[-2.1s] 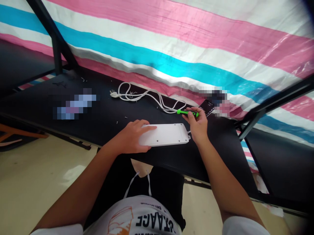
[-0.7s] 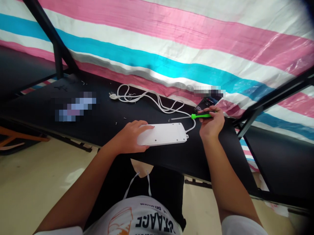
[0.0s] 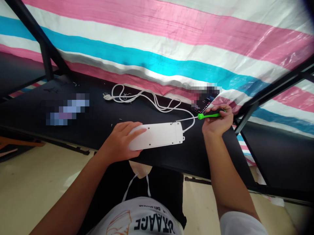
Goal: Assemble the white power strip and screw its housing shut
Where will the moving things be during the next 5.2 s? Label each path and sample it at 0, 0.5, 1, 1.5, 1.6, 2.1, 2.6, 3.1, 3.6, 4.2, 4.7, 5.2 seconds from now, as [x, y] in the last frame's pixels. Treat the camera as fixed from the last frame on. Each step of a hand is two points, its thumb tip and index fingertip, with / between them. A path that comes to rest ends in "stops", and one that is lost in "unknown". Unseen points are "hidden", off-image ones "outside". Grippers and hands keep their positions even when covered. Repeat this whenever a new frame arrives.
green and black screwdriver: [204, 116] [201, 117] [200, 118] [197, 112] [194, 110] [175, 111] [129, 106] [153, 94] [150, 106] [148, 104] stops
small metal screw: hidden hidden hidden hidden hidden [118, 120] [118, 120] [130, 113] [136, 138] [131, 129] [131, 128] hidden
left hand: [138, 146]/[146, 130] [138, 145]/[146, 130] [139, 145]/[146, 129] [140, 145]/[145, 128] [140, 145]/[145, 128] [141, 149]/[141, 130] [142, 152]/[140, 130] [141, 150]/[139, 127] [136, 151]/[131, 125] [136, 151]/[126, 121] [136, 152]/[127, 123] [137, 152]/[128, 128]
right hand: [221, 111]/[222, 109] [216, 113]/[218, 109] [214, 113]/[217, 108] [208, 105]/[209, 106] [205, 105]/[207, 106] [186, 103]/[185, 105] [131, 95]/[135, 95] [162, 76]/[162, 78] [149, 86]/[153, 90] [150, 84]/[153, 90] [150, 87]/[153, 92] [149, 88]/[152, 93]

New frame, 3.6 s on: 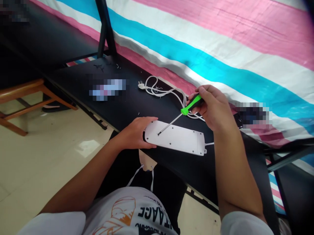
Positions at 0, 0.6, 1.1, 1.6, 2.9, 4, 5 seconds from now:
white power strip: [175, 138] [175, 139] [175, 139] [174, 139] [171, 138] [158, 130] [157, 130]
green and black screwdriver: [187, 108] [184, 104] [182, 106] [181, 105] [160, 108] [193, 108] [196, 118]
small metal screw: [159, 134] [155, 123] [154, 122] hidden [138, 114] [160, 125] [173, 142]
left hand: [154, 146]/[157, 120] [155, 147]/[156, 115] [155, 148]/[156, 116] [155, 147]/[155, 122] [155, 149]/[155, 124] [140, 135]/[142, 112] [140, 135]/[142, 112]
right hand: [197, 87]/[197, 92] [195, 85]/[194, 92] [193, 87]/[192, 94] [191, 89]/[191, 94] [169, 99]/[172, 100] [210, 97]/[207, 89] [207, 99]/[203, 96]

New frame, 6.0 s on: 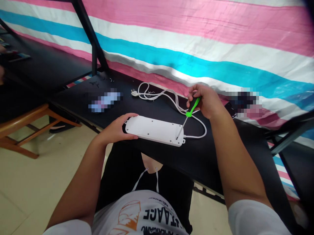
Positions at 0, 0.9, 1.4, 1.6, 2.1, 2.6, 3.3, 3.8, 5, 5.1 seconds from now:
green and black screwdriver: [190, 112] [171, 100] [193, 101] [194, 109] [187, 114] [189, 115] stops
small metal screw: [177, 138] [169, 124] [166, 117] [177, 135] [173, 140] [174, 139] [175, 140] [177, 138] stops
right hand: [192, 94]/[191, 92] [178, 96]/[180, 95] [206, 86]/[206, 82] [199, 86]/[197, 87] [187, 94]/[188, 95] [193, 100]/[189, 95] stops

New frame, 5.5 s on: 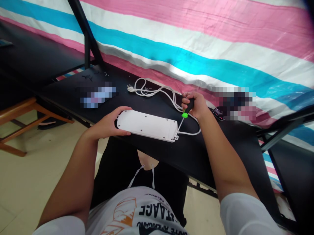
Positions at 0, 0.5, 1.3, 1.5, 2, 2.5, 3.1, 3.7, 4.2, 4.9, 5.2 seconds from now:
white power strip: [147, 125] [147, 126] [147, 125] [147, 125] [147, 126] [147, 126] [149, 128] [157, 125] [171, 121] [168, 120] [168, 121]
green and black screwdriver: [186, 113] [185, 113] [186, 110] [186, 112] [183, 114] [191, 112] [208, 108] [211, 129] [210, 128] [224, 128] [218, 130]
left hand: [131, 133]/[131, 110] [131, 133]/[131, 109] [131, 133]/[131, 110] [132, 133]/[131, 110] [131, 133]/[132, 110] [132, 133]/[132, 110] [133, 134]/[133, 112] [140, 132]/[147, 112] [163, 132]/[174, 113] [168, 134]/[179, 118] [168, 134]/[178, 118]
right hand: [188, 98]/[186, 95] [187, 98]/[185, 96] [183, 94]/[185, 97] [181, 94]/[184, 98] [179, 96]/[183, 100] [187, 95]/[191, 98] [208, 83]/[208, 90] [210, 111]/[211, 114] [218, 113]/[214, 115] [232, 111]/[223, 116] [228, 119]/[223, 121]

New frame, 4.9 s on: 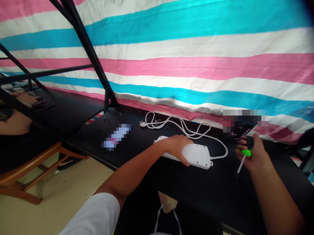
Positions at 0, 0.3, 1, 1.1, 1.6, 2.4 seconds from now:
white power strip: [184, 151] [184, 153] [182, 150] [182, 149] [182, 150] [191, 150]
green and black screwdriver: [246, 152] [240, 155] [240, 147] [244, 148] [237, 151] [225, 146]
left hand: [188, 168]/[194, 147] [188, 168]/[194, 147] [188, 165]/[194, 145] [187, 165]/[193, 145] [188, 165]/[194, 145] [247, 148]/[249, 148]
right hand: [248, 133]/[241, 138] [246, 140]/[243, 144] [253, 132]/[249, 136] [261, 134]/[256, 136] [249, 137]/[249, 134] [213, 148]/[212, 147]

